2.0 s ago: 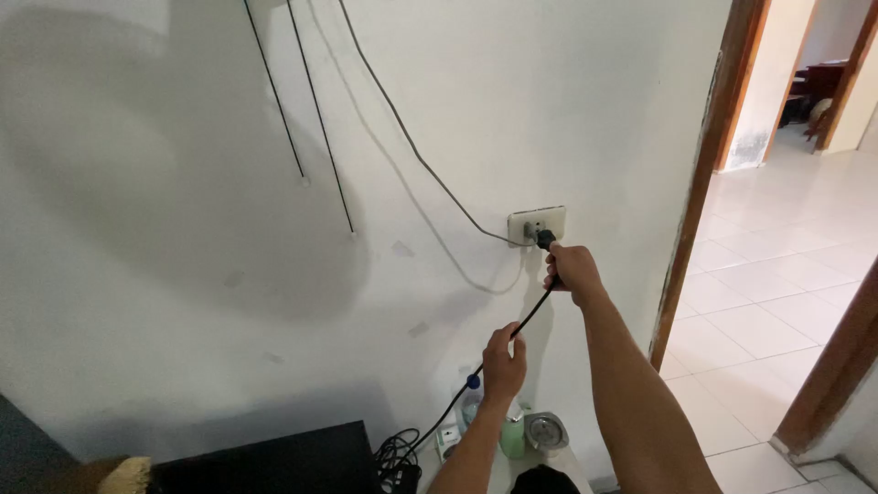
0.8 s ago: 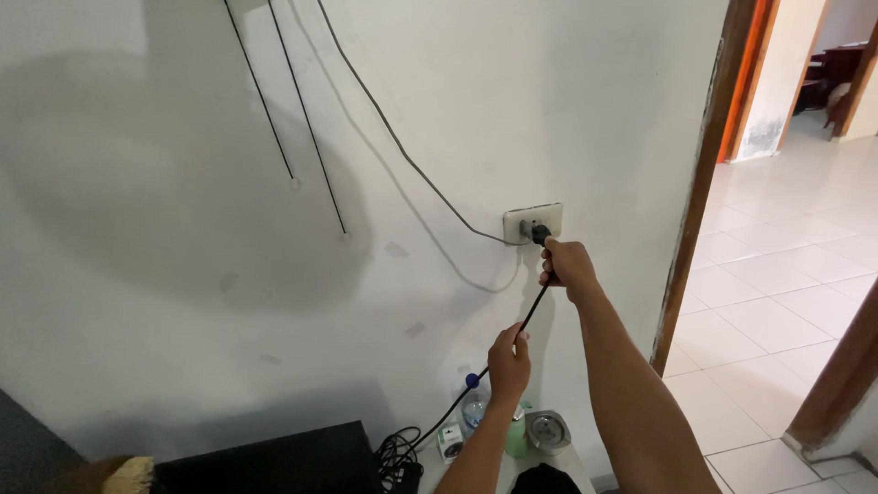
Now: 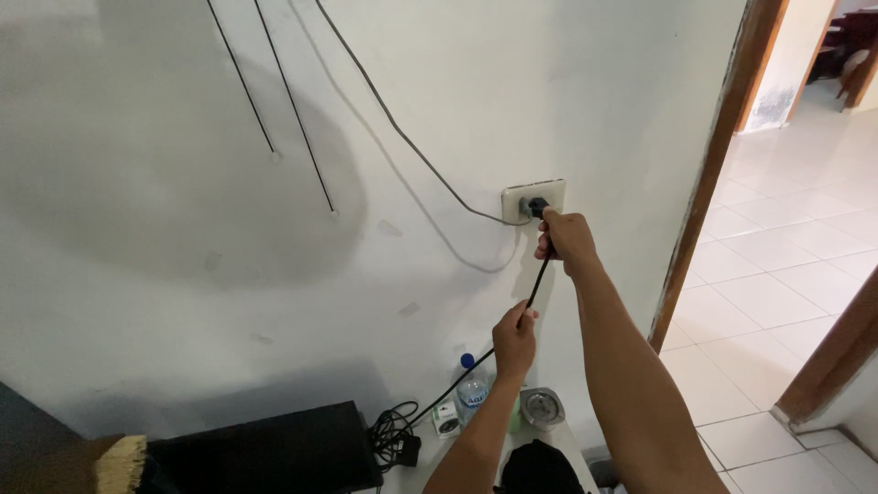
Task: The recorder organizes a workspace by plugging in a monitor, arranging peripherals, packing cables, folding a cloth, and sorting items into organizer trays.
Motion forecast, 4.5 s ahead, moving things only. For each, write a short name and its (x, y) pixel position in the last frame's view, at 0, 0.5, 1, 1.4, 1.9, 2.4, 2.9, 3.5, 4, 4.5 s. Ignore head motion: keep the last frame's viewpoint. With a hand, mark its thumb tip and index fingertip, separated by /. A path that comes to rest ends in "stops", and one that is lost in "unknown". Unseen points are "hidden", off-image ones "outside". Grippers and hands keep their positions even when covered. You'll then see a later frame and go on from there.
black power cord with plug: (488, 354) (484, 345) (485, 345) (489, 344) (492, 330) (493, 341) stops
left hand: (528, 311)/(529, 301) (522, 309)/(523, 300) (523, 309)/(525, 300) (526, 311)/(527, 300) (532, 314)/(519, 294) (528, 319)/(516, 302) (450, 381)/(461, 368) (405, 491)/(423, 474) outside outside
right hand: (547, 208)/(542, 229) (551, 210)/(543, 228) (550, 209)/(543, 227) (551, 209)/(540, 227) (577, 204)/(554, 229) (590, 250)/(564, 263) (540, 355)/(528, 357) (491, 472)/(486, 474) outside outside

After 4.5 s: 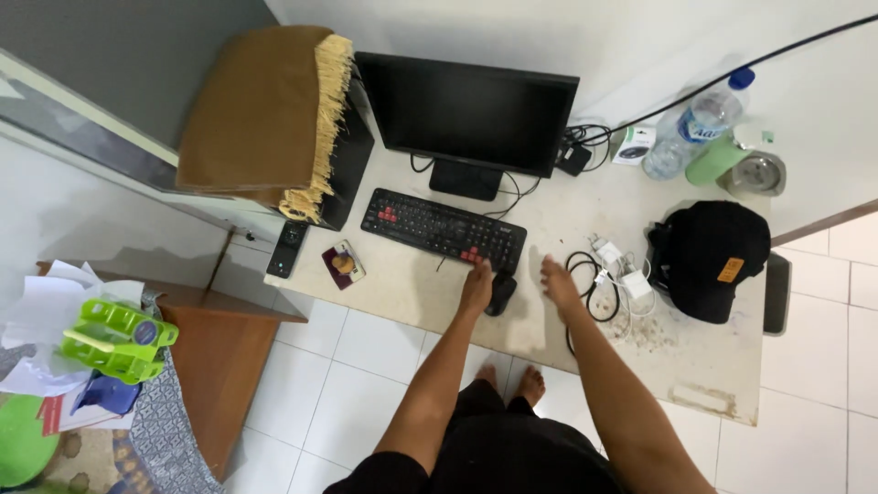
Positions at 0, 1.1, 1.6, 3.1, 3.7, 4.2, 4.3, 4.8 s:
black computer mouse: (501, 294) (522, 280) (516, 291) (516, 291) (512, 290) (506, 275) stops
black keyboard with red keys: (443, 231) (443, 231) (443, 231) (438, 240) (434, 234) (365, 203) stops
black computer monitor: (469, 115) (469, 115) (469, 115) (469, 115) (469, 115) (469, 115) (469, 115) (431, 99)
small black twist tie: (440, 263) (434, 261) (448, 288) hidden hidden hidden hidden hidden
left hand: (487, 258)/(486, 259) (428, 260)/(425, 265) (436, 290)/(433, 297) (370, 206)/(373, 216) (373, 206)/(375, 205) (420, 110)/(422, 82) (429, 84)/(432, 56) (430, 75)/(435, 57)
right hand: (547, 256)/(539, 264) (507, 283)/(547, 273) (469, 271)/(469, 274) (525, 246)/(528, 251) (517, 267)/(549, 256) (518, 249)/(546, 235) (518, 200)/(544, 181) (513, 74)/(526, 62)

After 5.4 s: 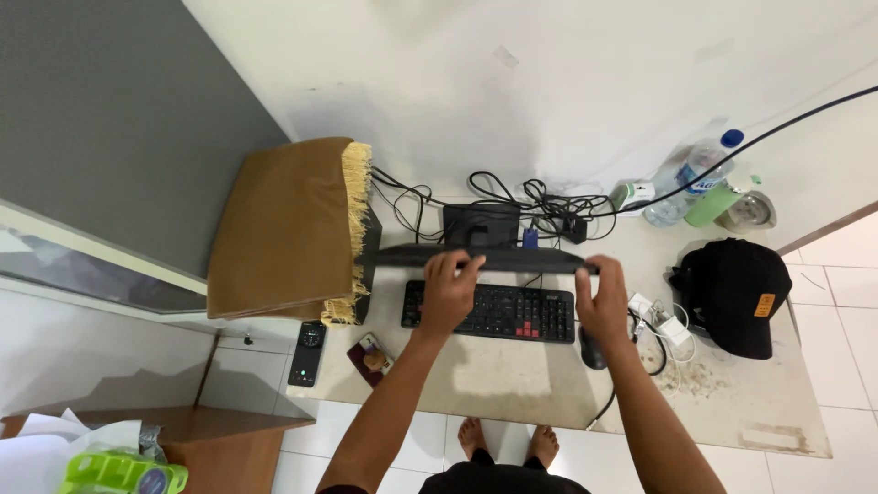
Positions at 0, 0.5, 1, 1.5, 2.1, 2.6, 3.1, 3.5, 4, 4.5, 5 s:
black computer monitor: (486, 259) (477, 298) (479, 302) (478, 299) (478, 294) (478, 294) (475, 292) (453, 289) (454, 284) (468, 284) (467, 288)
black monitor cable with blue connector: (491, 188) (491, 188) (491, 188) (491, 188) (491, 188) (491, 188) (491, 188) (490, 180) (461, 171) (452, 198) (452, 198)
black power adapter with tangled cord: (567, 220) (567, 220) (567, 220) (567, 220) (567, 220) (567, 220) (567, 220) (567, 220) (567, 220) (542, 205) (528, 175)
left hand: (476, 270)/(481, 258) (474, 338)/(481, 326) (473, 342)/(481, 330) (478, 335)/(484, 324) (492, 332)/(476, 308) (489, 329)/(478, 310) (488, 327)/(478, 310) (486, 322)/(477, 307) (487, 320)/(479, 308) stops
right hand: (581, 272)/(589, 263) (578, 339)/(584, 322) (590, 279)/(591, 272) (570, 277)/(565, 283) (561, 268)/(563, 280) (549, 267)/(564, 281) (538, 234)/(549, 214) (501, 221)/(499, 207) (465, 198)/(461, 194) (545, 221)/(554, 215) (526, 162)/(528, 159)

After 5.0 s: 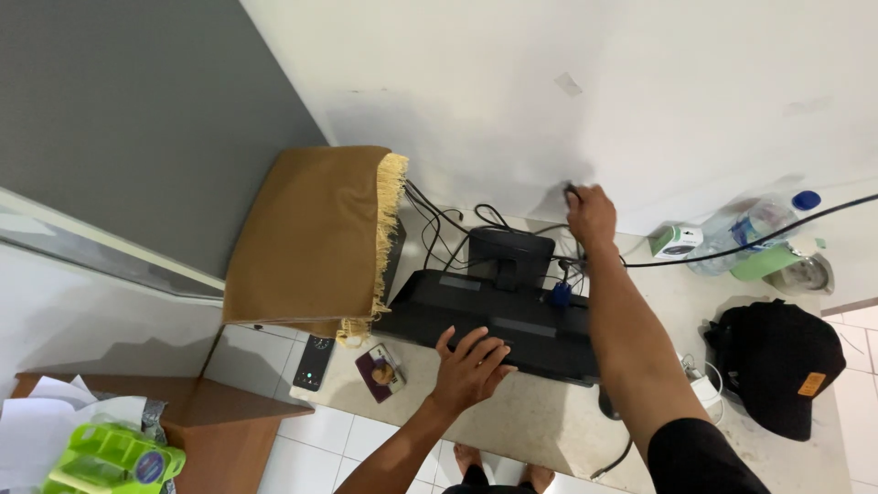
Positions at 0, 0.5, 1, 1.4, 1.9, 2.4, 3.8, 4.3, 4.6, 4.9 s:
black power cord with plug: (782, 231) (782, 231) (774, 236) (764, 249) (792, 227) stops
black computer monitor: (490, 325) (482, 320) (482, 317) (481, 317) (502, 311) (518, 287) (513, 267) (513, 269) (514, 262) (517, 258)
black power adapter with tangled cord: (572, 213) (511, 222) (511, 222) (511, 222) (511, 222) (511, 222) (511, 222) (511, 222) hidden hidden
left hand: (513, 366)/(504, 351) (515, 361)/(506, 349) (516, 359)/(506, 346) (515, 356)/(505, 344) (524, 339)/(512, 323) (520, 288)/(522, 272) (399, 243)/(396, 236) (400, 234)/(401, 230) (404, 225)/(410, 229) (407, 222)/(414, 236)
right hand: (570, 195)/(572, 191) (526, 213)/(523, 186) (549, 257)/(553, 251) (552, 234)/(559, 232) (589, 236)/(585, 232) (644, 262)/(619, 258) (647, 269)/(622, 263) (644, 267)/(617, 273) (649, 260)/(622, 261) (651, 256)/(627, 254)

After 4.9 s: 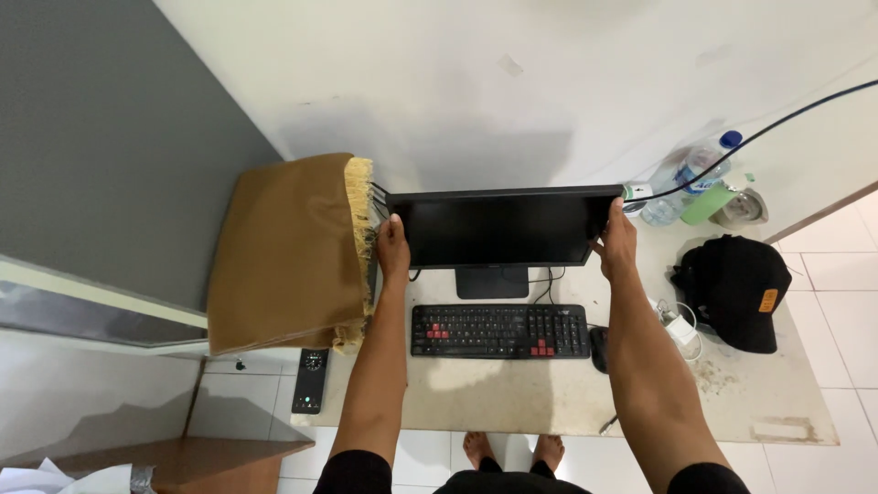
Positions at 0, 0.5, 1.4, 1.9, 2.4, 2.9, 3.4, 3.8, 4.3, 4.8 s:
black computer mouse: (599, 349) (599, 349) (599, 349) (599, 349) (601, 337) (608, 332) (623, 322) (617, 325) (609, 333) (614, 327)
black computer monitor: (502, 228) (499, 218) (500, 209) stops
left hand: (393, 215)/(401, 229) (393, 204)/(402, 212) (424, 320)/(409, 320) (431, 329)/(410, 326) (435, 337)/(407, 331) (489, 359)/(460, 347) (504, 359)/(480, 346) (505, 364)/(482, 350) (502, 368)/(495, 359) (491, 369)/(483, 358)
right hand: (619, 200)/(598, 206) (619, 199)/(597, 202) (566, 338)/(580, 343) (569, 356)/(577, 360) (602, 343)/(619, 324) (602, 345)/(623, 322) (619, 334)/(646, 317) (619, 339)/(644, 322) (619, 358)/(632, 344) (589, 356)/(593, 344)

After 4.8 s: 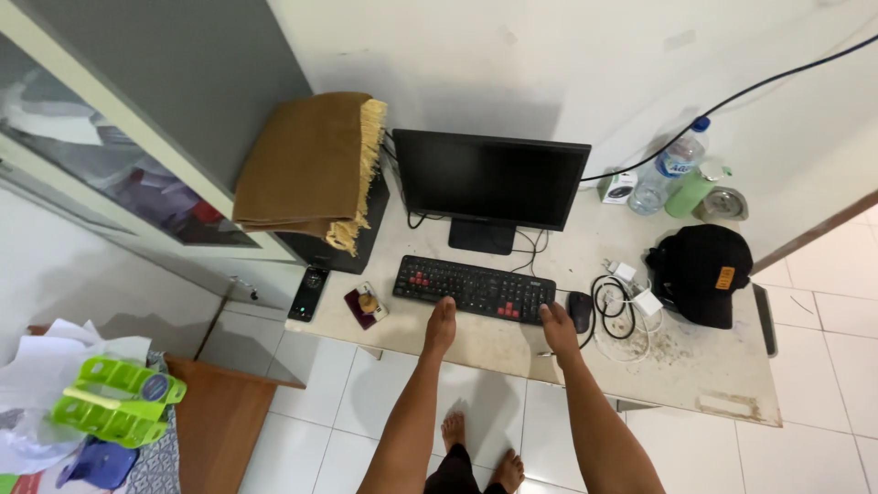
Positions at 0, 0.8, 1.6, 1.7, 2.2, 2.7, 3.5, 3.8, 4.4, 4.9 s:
purple ink pad box with wooden stamp: (366, 305) (366, 305) (348, 297) (348, 295) (358, 299) (372, 303) (556, 316) (602, 317) (647, 266) (657, 237)
left hand: (452, 299)/(450, 296) (380, 279)/(383, 273) (329, 277)/(324, 270) (331, 276)/(323, 266) (339, 280)/(338, 279) (357, 300)/(361, 304) (537, 305)/(539, 303) (580, 305)/(582, 302) (626, 254)/(627, 257) (635, 226)/(635, 228)
right hand: (543, 305)/(552, 301) (460, 272)/(468, 270) (354, 295)/(375, 295) (345, 294)/(365, 300) (354, 292)/(376, 292) (366, 287)/(365, 288) (576, 315)/(582, 306) (625, 316)/(635, 302) (674, 256)/(683, 246) (692, 225)/(710, 219)

